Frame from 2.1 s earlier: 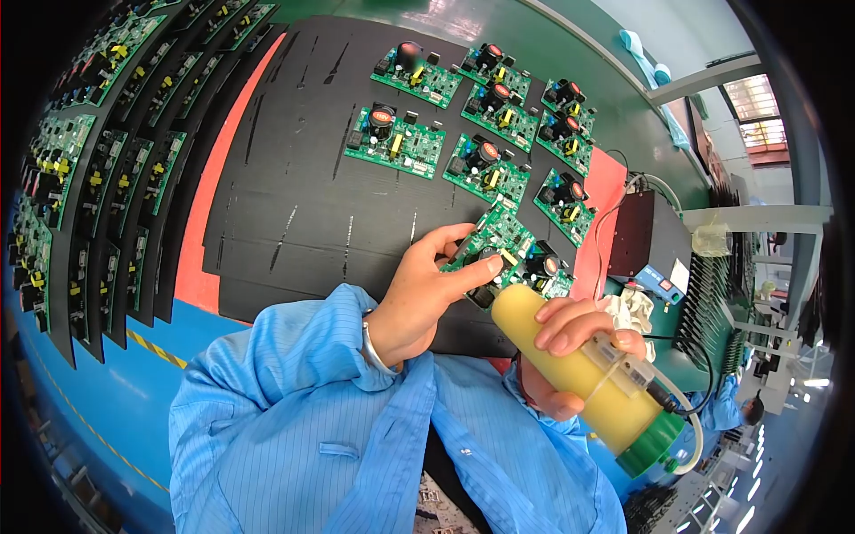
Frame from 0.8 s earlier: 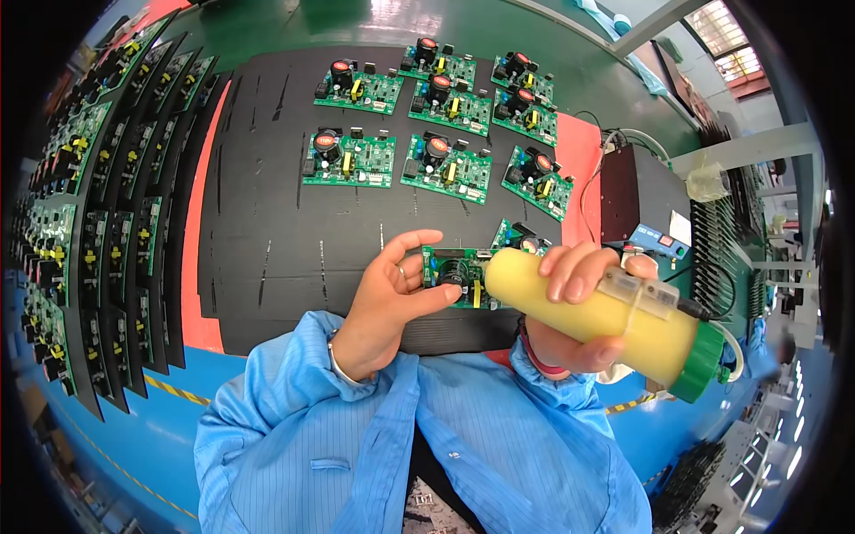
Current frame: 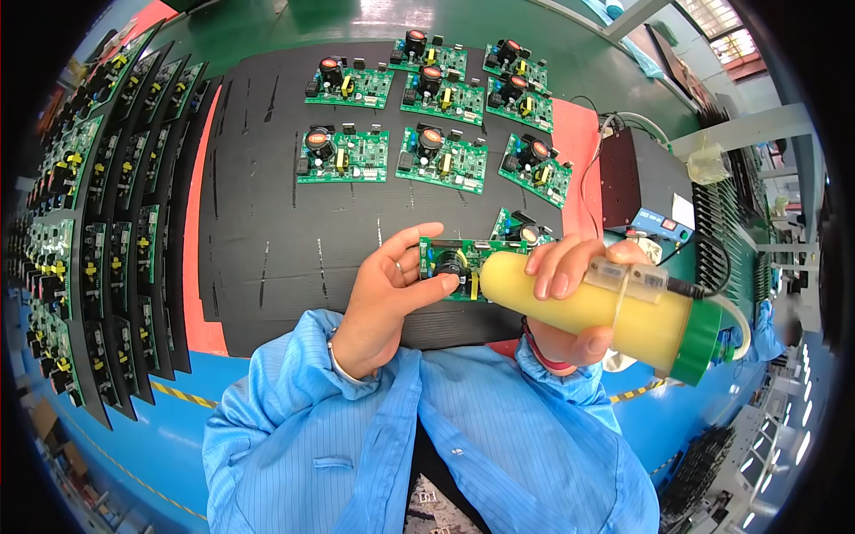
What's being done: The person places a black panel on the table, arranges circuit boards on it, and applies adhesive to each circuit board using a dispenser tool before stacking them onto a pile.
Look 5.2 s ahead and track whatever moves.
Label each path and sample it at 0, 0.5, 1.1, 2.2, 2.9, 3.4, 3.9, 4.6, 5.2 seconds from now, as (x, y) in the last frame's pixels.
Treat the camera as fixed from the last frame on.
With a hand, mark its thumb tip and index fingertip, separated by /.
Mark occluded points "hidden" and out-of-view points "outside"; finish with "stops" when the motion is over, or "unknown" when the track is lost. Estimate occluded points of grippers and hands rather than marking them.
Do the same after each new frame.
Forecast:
yellow adhesive dispenser with green cap: (600, 311) (607, 299) (624, 299) (619, 302) (627, 305) (632, 311) (551, 298) (512, 301) (501, 307)
green circuit board: (468, 270) (465, 277) (465, 277) (459, 268) (454, 268) (347, 280) (90, 387) (81, 369) (76, 358)
left hand: (451, 282)/(445, 229) (451, 289)/(445, 232) (450, 289)/(444, 232) (450, 288)/(434, 225) (448, 284)/(430, 227) (270, 327)/(273, 257) (80, 448)/(61, 423) (66, 406)/(61, 401) (63, 392)/(59, 394)
right hand: (603, 357)/(621, 240) (623, 339)/(620, 225) (640, 329)/(649, 230) (635, 322)/(632, 239) (651, 324)/(642, 244) (665, 327)/(635, 275) (637, 311)/(608, 261) (620, 298)/(604, 236) (618, 304)/(611, 237)

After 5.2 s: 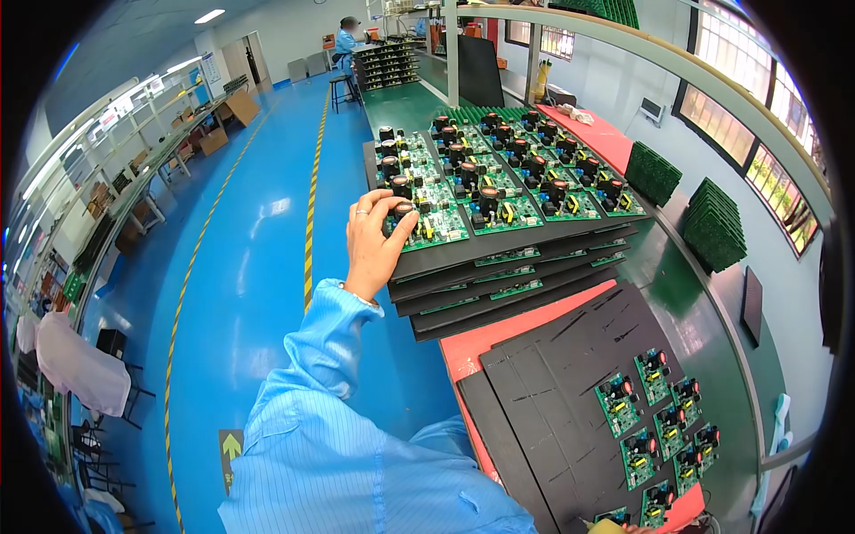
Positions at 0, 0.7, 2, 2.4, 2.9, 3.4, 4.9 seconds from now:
yellow adhesive dispenser with green cap: (609, 530) (609, 529) (610, 528) (610, 527) (611, 526) (610, 527) outside
left hand: (415, 218)/(404, 207) (417, 195)/(408, 175) (394, 167)/(397, 156) (396, 166)/(397, 158) (398, 165)/(396, 155) (396, 160)/(394, 150) (528, 375)/(539, 351)
right hand: outside outside outside outside/(644, 533) outside/(649, 533) outside/(652, 531) outside

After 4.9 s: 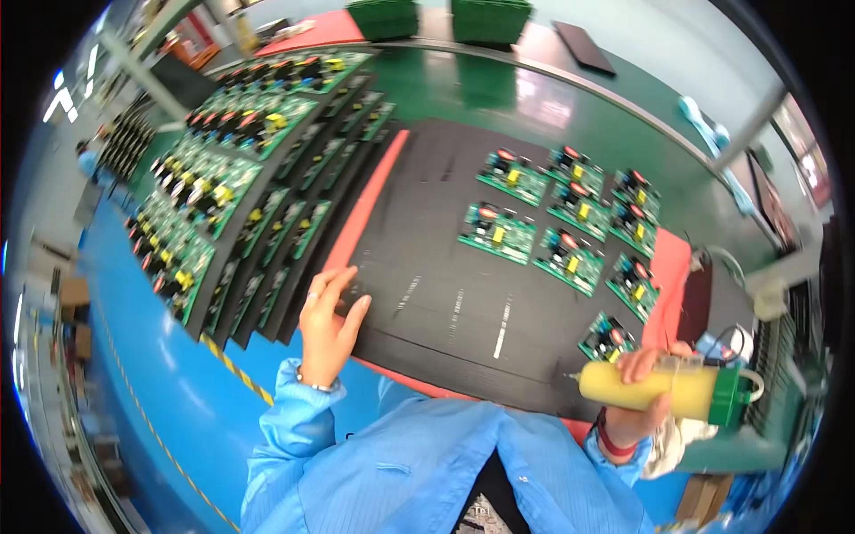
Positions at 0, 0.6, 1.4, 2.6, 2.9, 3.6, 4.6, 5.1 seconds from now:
yellow adhesive dispenser with green cap: (663, 388) (680, 413) (670, 435) (658, 528) (648, 525) outside outside outside
black panel: (461, 374) (461, 374) (478, 372) (498, 355) (494, 353) (501, 362) (459, 449) (283, 507)
left hand: (365, 301)/(352, 273) (393, 323)/(377, 262) (412, 387)/(424, 354) (414, 361)/(442, 346) (422, 370)/(453, 361) (446, 404)/(460, 407) (379, 517)/(411, 513) unknown
right hand: (667, 398)/(678, 342) (691, 425)/(703, 374) (681, 456)/(702, 393) (638, 530)/(679, 491) (633, 530)/(667, 488) outside/(675, 508) outside outside

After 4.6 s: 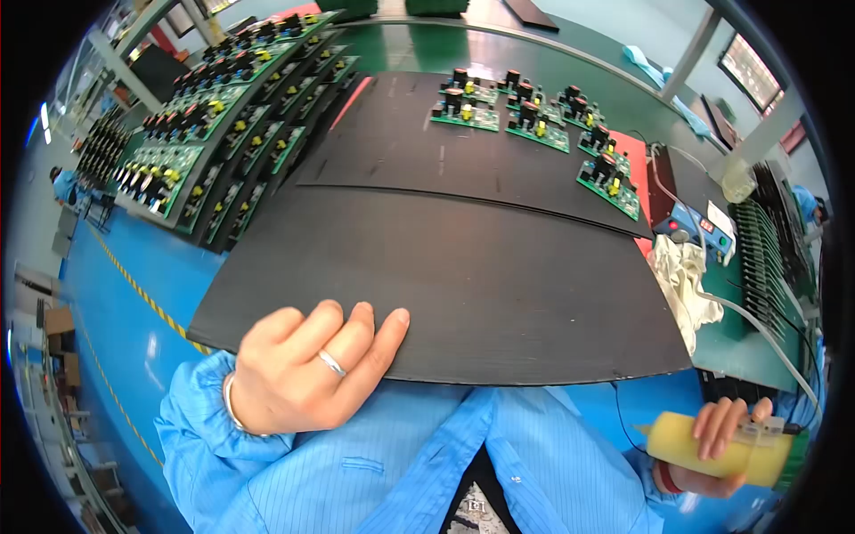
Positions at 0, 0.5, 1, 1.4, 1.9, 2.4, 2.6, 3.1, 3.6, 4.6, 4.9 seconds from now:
yellow adhesive dispenser with green cap: (728, 450) (743, 426) (731, 367) (719, 316) (707, 255) (695, 221) (684, 188) (636, 116) (591, 122) (579, 130) (582, 129)
black panel: (448, 287) (204, 137) (162, 81) (155, 70) (187, 95) (204, 84) stops
green circuit board: (465, 112) (465, 112) (465, 112) (465, 112) (465, 112) (465, 112) (465, 112) (462, 110) (537, 175) stops
right hand: (732, 482)/(757, 407) (743, 439)/(763, 376) (734, 369)/(739, 312) (720, 322)/(715, 283) (704, 262)/(690, 240) (693, 220)/(684, 189) (676, 189)/(669, 164) (643, 131)/(638, 97) (606, 138)/(612, 95) (585, 144)/(596, 107) (588, 143)/(598, 107)

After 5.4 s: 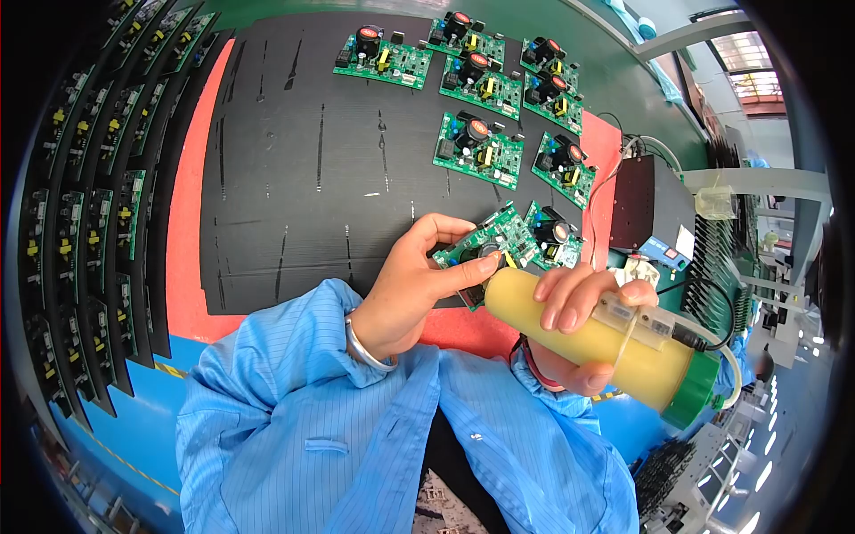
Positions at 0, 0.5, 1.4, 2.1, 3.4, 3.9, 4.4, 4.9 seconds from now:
yellow adhesive dispenser with green cap: (601, 343) (584, 378) (596, 376) (638, 333) (646, 315) (655, 321) (652, 320) (642, 317)
green circuit board: (485, 254) (481, 244) (481, 243) (492, 268) (484, 273) (487, 277) (483, 268) (483, 267)
left hand: (487, 260)/(479, 230) (493, 258)/(471, 232) (495, 262)/(471, 234) (488, 284)/(483, 228) (484, 287)/(487, 229) (490, 290)/(489, 230) stops
right hand: (594, 396)/(639, 288) (528, 415)/(620, 342) (547, 414)/(640, 339) (635, 389)/(677, 286) (656, 355)/(668, 256) (672, 352)/(680, 269) (682, 347)/(680, 271) (659, 337)/(655, 266)

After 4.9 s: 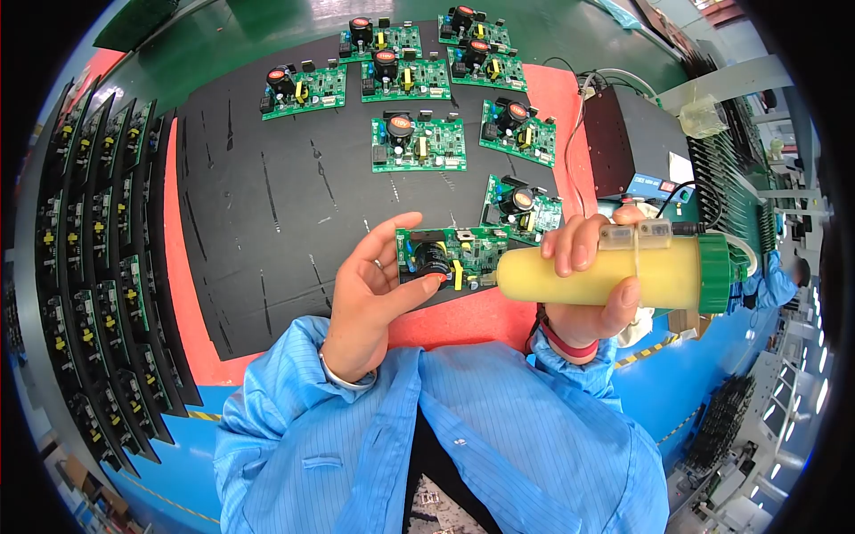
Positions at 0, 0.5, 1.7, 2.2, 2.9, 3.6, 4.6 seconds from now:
yellow adhesive dispenser with green cap: (613, 275) (623, 276) (651, 268) (572, 226) (643, 254) (656, 304) (560, 285)
green circuit board: (302, 91) (302, 91) (302, 91) (302, 91) (302, 91) (290, 85) (443, 221)
right hand: (636, 296)/(619, 207) (648, 289)/(628, 208) (684, 283)/(640, 243) (662, 237)/(605, 196) (657, 268)/(642, 184) (673, 322)/(662, 220) (583, 351)/(597, 192)

